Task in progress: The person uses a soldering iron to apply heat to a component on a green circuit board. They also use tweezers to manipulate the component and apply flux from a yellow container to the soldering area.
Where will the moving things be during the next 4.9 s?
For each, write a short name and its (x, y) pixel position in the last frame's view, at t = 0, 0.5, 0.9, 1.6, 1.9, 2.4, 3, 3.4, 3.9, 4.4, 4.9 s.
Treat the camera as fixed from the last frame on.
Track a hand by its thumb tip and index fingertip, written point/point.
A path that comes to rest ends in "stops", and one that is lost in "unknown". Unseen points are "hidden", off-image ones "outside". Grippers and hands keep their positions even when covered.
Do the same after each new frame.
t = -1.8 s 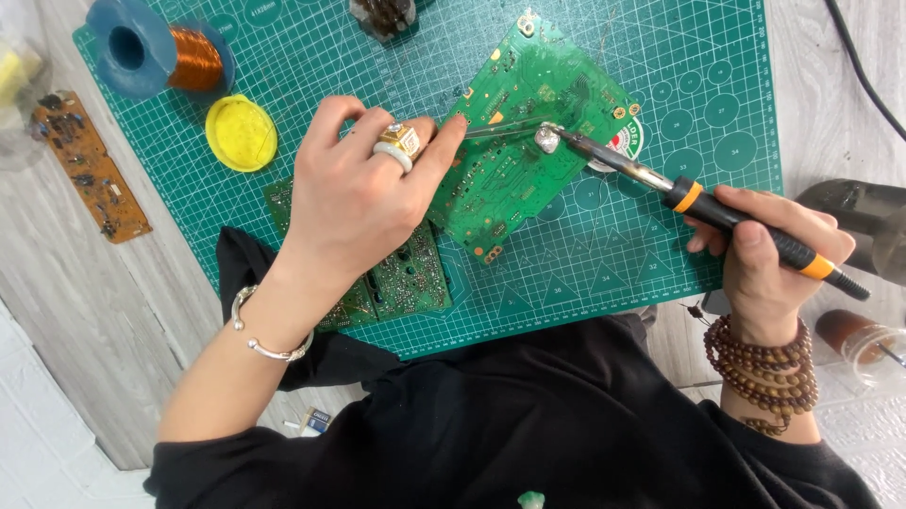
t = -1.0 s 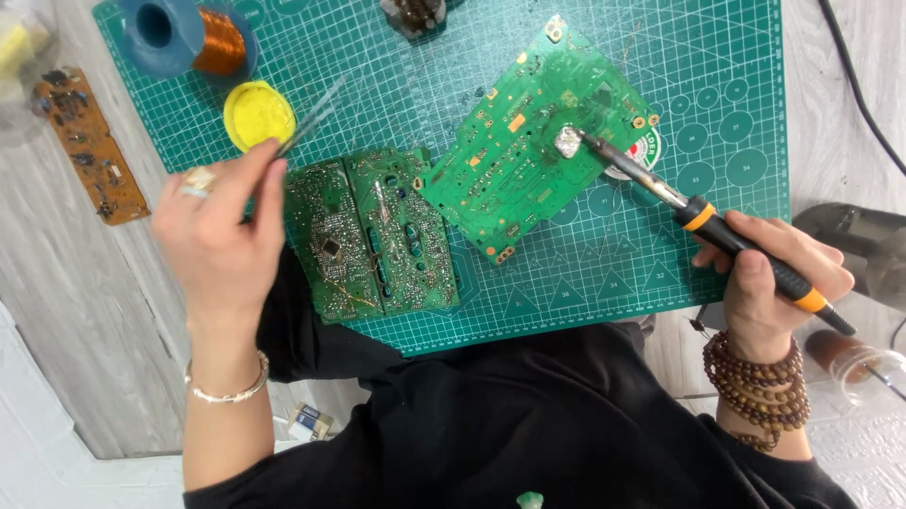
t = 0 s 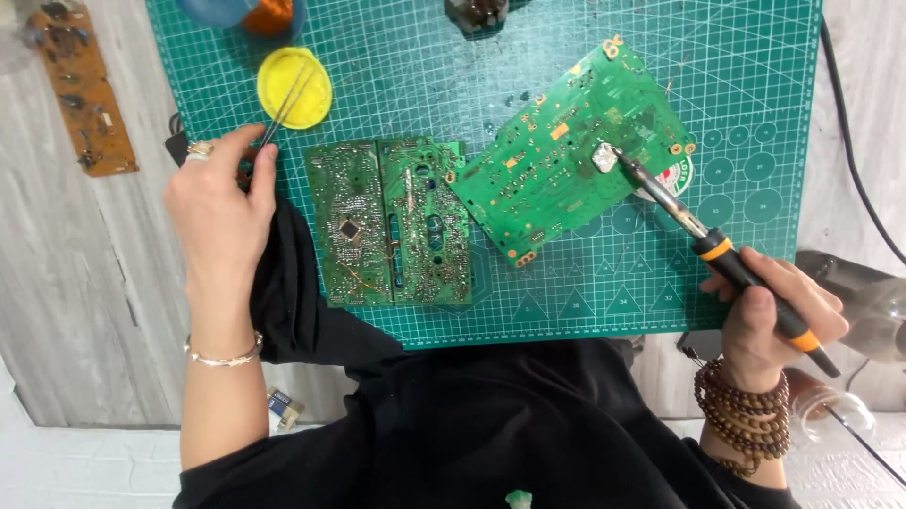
black and orange soldering iron: (716, 250) (708, 253) (698, 258) (701, 259) (700, 263) (695, 258) (708, 256) (710, 254) (757, 257) (745, 246) (753, 259)
metal tweezers: (278, 120) (279, 112) (292, 115) (292, 115) (292, 115) (292, 115) (292, 115) (292, 115) (292, 115) (244, 130) (217, 122)
left hand: (268, 143)/(264, 129) (278, 143)/(263, 126) (393, 243)/(377, 206) (563, 313)/(575, 293) (563, 310)/(578, 292) (575, 317)/(592, 309) (573, 317)/(588, 303) (574, 326)/(588, 311) (359, 208)/(361, 179) (245, 138)/(244, 133) (170, 108)/(197, 109)
right hand: (755, 290)/(740, 252) (743, 290)/(733, 257) (723, 292)/(720, 271) (718, 298)/(716, 274) (716, 297)/(716, 273) (715, 290)/(714, 268) (754, 285)/(729, 262) (766, 279)/(734, 257) (810, 293)/(786, 264) (788, 277)/(766, 245) (801, 295)/(769, 250)

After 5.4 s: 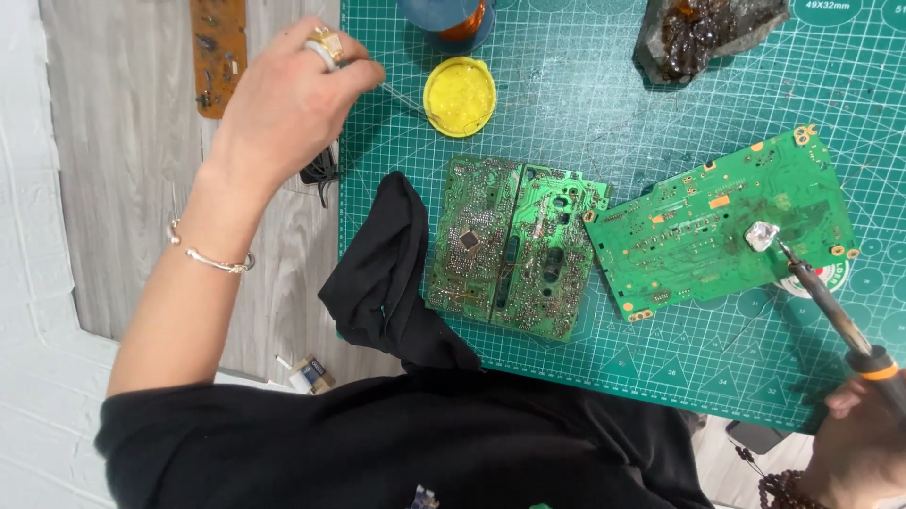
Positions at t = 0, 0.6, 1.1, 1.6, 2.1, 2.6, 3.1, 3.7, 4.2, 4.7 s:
black and orange soldering iron: (879, 372) (883, 373) (888, 373) (886, 372) (894, 366) (895, 369) (892, 373) (898, 379) (893, 355) (879, 333)
metal tweezers: (389, 91) (426, 106) (411, 69) (438, 82) (441, 87) (443, 88) (447, 74) (515, 114) (740, 192) (759, 204)
left hand: (355, 62)/(372, 71) (407, 92)/(409, 94) (397, 66)/(398, 60) (419, 79)/(424, 68) (423, 82)/(426, 76) (425, 86)/(430, 74) (429, 76)/(430, 66) (499, 107)/(500, 104) (702, 180)/(700, 180) (724, 178)/(715, 194)
right hand: outside/(870, 364) outside/(864, 358) outside/(860, 371) outside/(864, 365) outside/(885, 376) outside/(895, 359) outside/(888, 374) outside outside outside/(904, 337)

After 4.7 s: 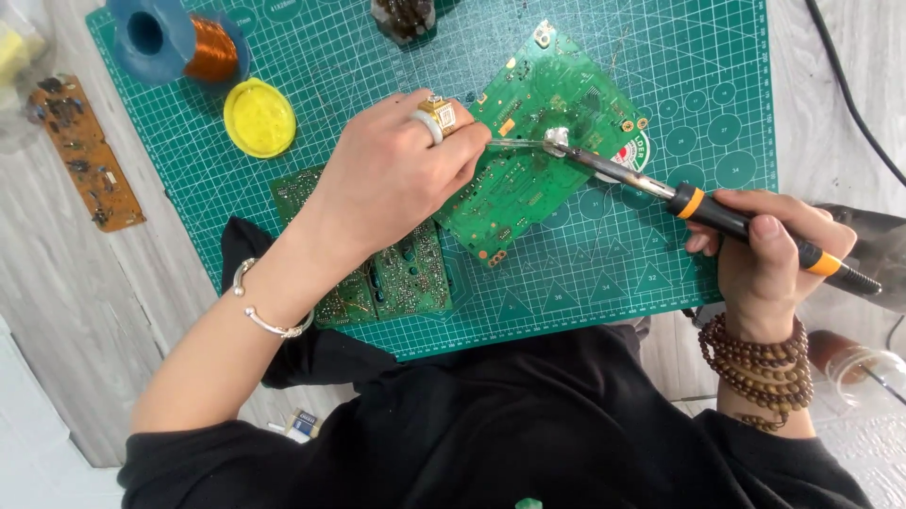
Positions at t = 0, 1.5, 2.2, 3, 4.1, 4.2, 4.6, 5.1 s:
metal tweezers: (491, 141) (501, 140) (496, 135) (226, 156) (231, 138) stops
left hand: (467, 128)/(466, 145) (485, 127)/(480, 134) (475, 125)/(476, 131) (211, 178)/(211, 172) (233, 149)/(225, 132) (236, 148)/(227, 130) (244, 144)/(229, 120) (245, 149)/(229, 122)

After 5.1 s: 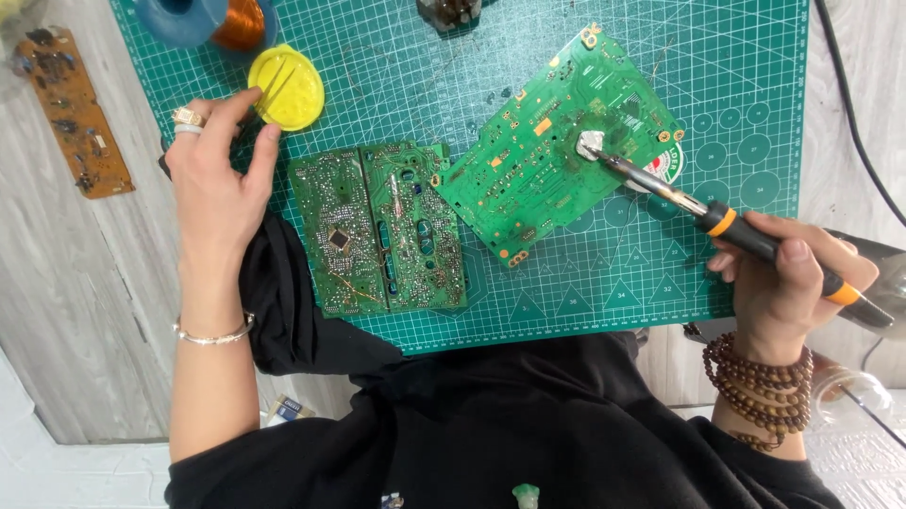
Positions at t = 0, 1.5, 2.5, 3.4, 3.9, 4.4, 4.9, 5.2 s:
black and orange soldering iron: (722, 222) (718, 231) (711, 234) (689, 237) (695, 232) (711, 214) (720, 219) (717, 220)
left hand: (271, 121)/(256, 91) (577, 362)/(570, 325) (595, 297)/(607, 278) (565, 287)/(575, 268) (575, 304)/(587, 288) (609, 357)/(625, 345) (606, 351)/(620, 339) (605, 351)/(619, 338)
right hand: (786, 235)/(748, 217) (775, 249)/(748, 233) (746, 268)/(736, 240) (718, 272)/(712, 247) (736, 257)/(723, 232) (774, 228)/(738, 210) stops

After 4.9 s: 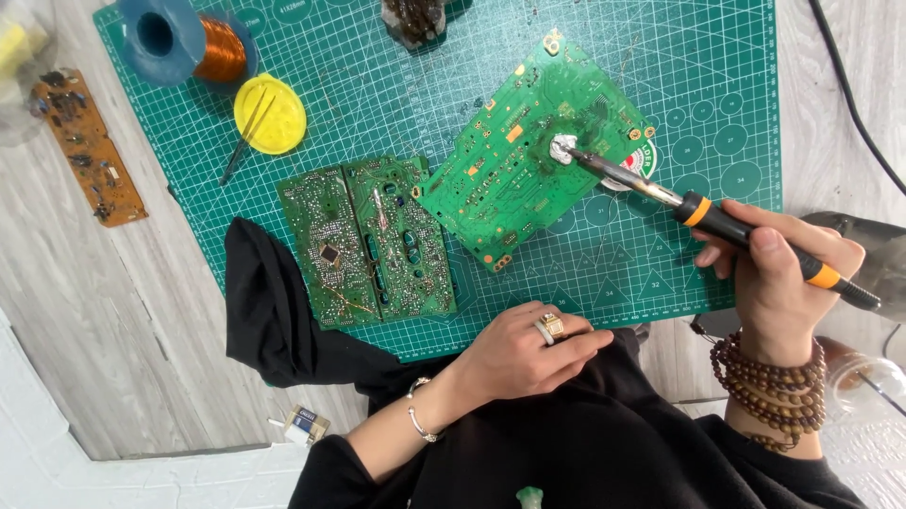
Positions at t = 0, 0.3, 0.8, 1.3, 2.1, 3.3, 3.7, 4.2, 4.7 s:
black and orange soldering iron: (698, 212) (696, 213) (702, 214) (709, 211) (707, 208) (696, 217) (693, 220) (704, 226) (684, 229)
right hand: (757, 222)/(723, 206) (753, 222)/(720, 206) (766, 221)/(728, 208) (778, 220)/(739, 206) (775, 214)/(736, 199) (735, 234)/(726, 218) (739, 230)/(722, 216) (753, 236)/(731, 224) (724, 244)/(713, 231)

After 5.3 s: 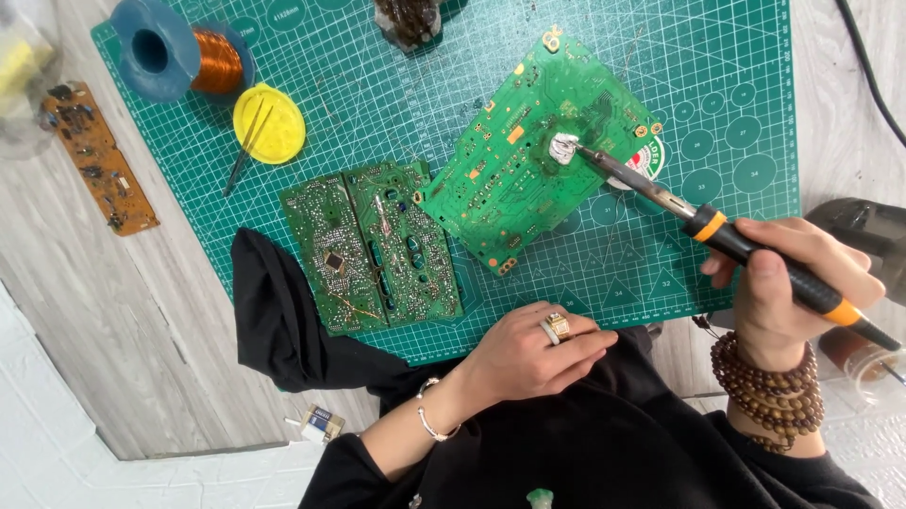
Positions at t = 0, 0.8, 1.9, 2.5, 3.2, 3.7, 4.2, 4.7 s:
black and orange soldering iron: (709, 226) (671, 243) (631, 262) (626, 264) (632, 264) (623, 265) (635, 261) (639, 262)
right hand: (762, 248)/(741, 228) (701, 272)/(700, 259) (630, 298)/(632, 277) (625, 301)/(629, 279) (630, 302)/(635, 278) (624, 300)/(626, 278) (639, 301)/(647, 272) (640, 303)/(651, 272)

